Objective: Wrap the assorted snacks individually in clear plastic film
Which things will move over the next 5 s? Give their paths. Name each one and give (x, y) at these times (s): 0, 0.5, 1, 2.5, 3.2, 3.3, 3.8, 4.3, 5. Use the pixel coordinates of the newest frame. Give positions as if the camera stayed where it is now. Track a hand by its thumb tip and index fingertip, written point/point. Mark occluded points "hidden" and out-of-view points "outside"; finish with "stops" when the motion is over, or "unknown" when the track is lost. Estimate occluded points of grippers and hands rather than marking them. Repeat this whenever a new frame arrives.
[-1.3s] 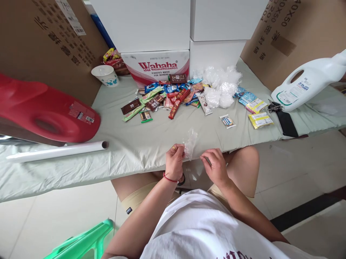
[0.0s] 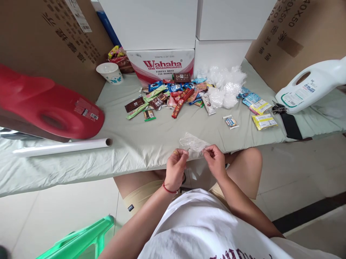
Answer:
clear plastic film sheet: (194, 145) (195, 152) (195, 153) (197, 150) (196, 149) (199, 148) (192, 145) (197, 151) (195, 134)
left hand: (191, 152)/(188, 155) (188, 143)/(190, 148) (181, 141)/(181, 146) (168, 137)/(164, 143) (184, 140)/(180, 146) (184, 142)/(180, 146) (185, 148)/(187, 152) (175, 134)/(168, 135) (177, 144)/(179, 133)
right hand: (203, 150)/(204, 152) (207, 155)/(212, 158) (207, 150)/(202, 151) (223, 151)/(225, 153) (206, 141)/(205, 145) (214, 136)/(214, 140) (212, 137)/(213, 143) (225, 127)/(230, 129) (206, 128)/(209, 130)

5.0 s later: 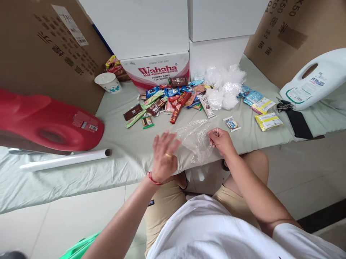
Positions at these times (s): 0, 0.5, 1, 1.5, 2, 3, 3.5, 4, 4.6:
clear plastic film sheet: (195, 140) (195, 141) (190, 154) (194, 148) (197, 149) (203, 144) (198, 143) (192, 144) (194, 145)
left hand: (176, 152)/(177, 141) (170, 158)/(172, 161) (177, 197)/(175, 206) (179, 146)/(178, 137) (175, 164)/(172, 153) (185, 147)/(182, 137) (171, 124)/(170, 127) (168, 121)/(167, 121) (177, 135)/(175, 129)
right hand: (206, 133)/(209, 135) (214, 136)/(219, 136) (200, 134)/(200, 134) (202, 131)/(201, 125) (210, 116)/(207, 115) (188, 172)/(180, 169) (190, 171)/(185, 166) (185, 166)/(175, 165) (233, 144)/(226, 136)

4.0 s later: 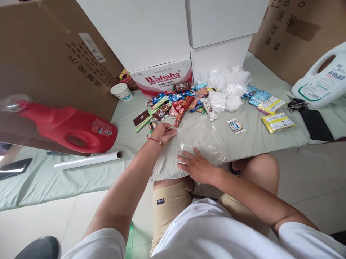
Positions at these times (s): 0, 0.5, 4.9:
left hand: (172, 124)/(171, 124) (180, 137)/(179, 131) (178, 139)/(178, 133)
right hand: (188, 168)/(178, 167) (235, 147)/(228, 139) (251, 76)/(247, 80)

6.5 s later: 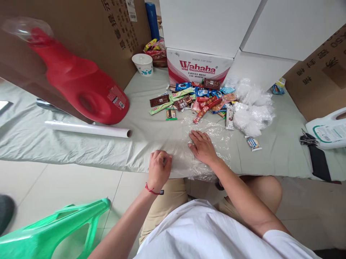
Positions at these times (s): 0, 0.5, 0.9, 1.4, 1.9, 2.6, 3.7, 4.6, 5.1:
long red patterned snack bar: (204, 110) (204, 110) (204, 110) (205, 104) (206, 105) (213, 117) (199, 143) stops
red snack bar: hidden hidden hidden hidden hidden (210, 119) (202, 154) (201, 152) (200, 152)
left hand: (169, 156)/(170, 160) (197, 139)/(200, 140) (194, 135)/(196, 126) (195, 135)/(197, 126) (195, 135)/(197, 126) (192, 131)/(197, 125) (187, 131)/(192, 122) (192, 133)/(192, 124) (194, 133)/(195, 124)
right hand: (189, 143)/(188, 134) (191, 145)/(188, 136) (208, 129)/(202, 128) (206, 106)/(201, 104) (214, 108)/(211, 101) (214, 122)/(215, 117) (204, 157)/(202, 140) (200, 155)/(199, 141) (200, 156)/(199, 142)

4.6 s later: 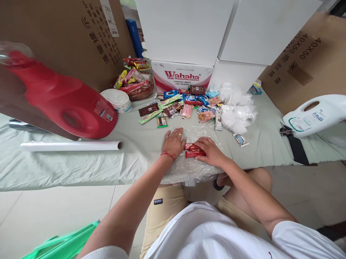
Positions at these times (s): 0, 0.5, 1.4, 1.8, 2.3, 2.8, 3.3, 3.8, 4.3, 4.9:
red snack bar: (194, 154) (193, 154) (195, 155) (195, 155) (195, 155) (194, 156) (195, 149) (198, 150) (198, 150) (200, 148)
slim red snack bar: hidden hidden (192, 98) (196, 142) (194, 143) (196, 143) (194, 144) (196, 143) (196, 143) (200, 142)
left hand: (184, 138)/(183, 129) (185, 137)/(186, 128) (183, 137)/(186, 130) (184, 137)/(186, 130) (183, 135)/(184, 130) (184, 135)/(185, 130) (181, 133)/(183, 129) (173, 134)/(171, 124) (172, 139)/(176, 133) (188, 152)/(200, 148)
right hand: (194, 158)/(192, 144) (194, 159)/(191, 146) (197, 102)/(198, 101) (203, 139)/(200, 141) (199, 140)/(197, 137) (199, 159)/(199, 154) (199, 149)/(200, 143) (198, 132)/(196, 128) (206, 143)/(200, 143) (209, 165)/(204, 161)

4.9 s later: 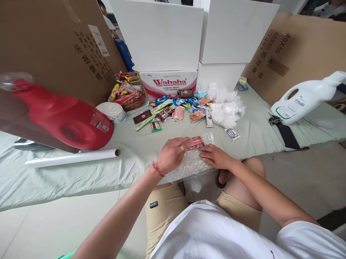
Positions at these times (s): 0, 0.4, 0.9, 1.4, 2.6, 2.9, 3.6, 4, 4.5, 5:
clear plastic film sheet: (190, 157) (191, 158) (181, 148) (185, 146) (189, 145) (191, 145) (185, 146) (182, 146) (189, 145) (192, 141)
long red patterned snack bar: (193, 144) (194, 144) (186, 145) (188, 146) (194, 145) (195, 144) (190, 146) (183, 147) (188, 143) (191, 142)
red snack bar: (194, 146) (194, 146) (188, 147) (189, 148) (196, 147) (196, 146) (188, 148) (183, 149) hidden hidden
slim red snack bar: (192, 140) (193, 140) (186, 142) (188, 143) (195, 141) (195, 141) (187, 143) (182, 144) hidden hidden
left hand: (181, 150)/(191, 145) (185, 152)/(196, 149) (170, 130)/(176, 129) (190, 153)/(192, 145) (187, 149)/(193, 141) (187, 151)/(193, 143) (186, 151)/(193, 143) (173, 151)/(171, 149) (185, 140)/(186, 143) (195, 152)/(192, 141)
right hand: (203, 160)/(198, 158) (203, 168)/(198, 168) (190, 132)/(189, 134) (189, 135)/(190, 137) (198, 131)/(197, 133) (200, 137)/(203, 137) (193, 137)/(193, 139) (187, 151)/(186, 141) (188, 152)/(183, 142) (201, 151)/(194, 150)

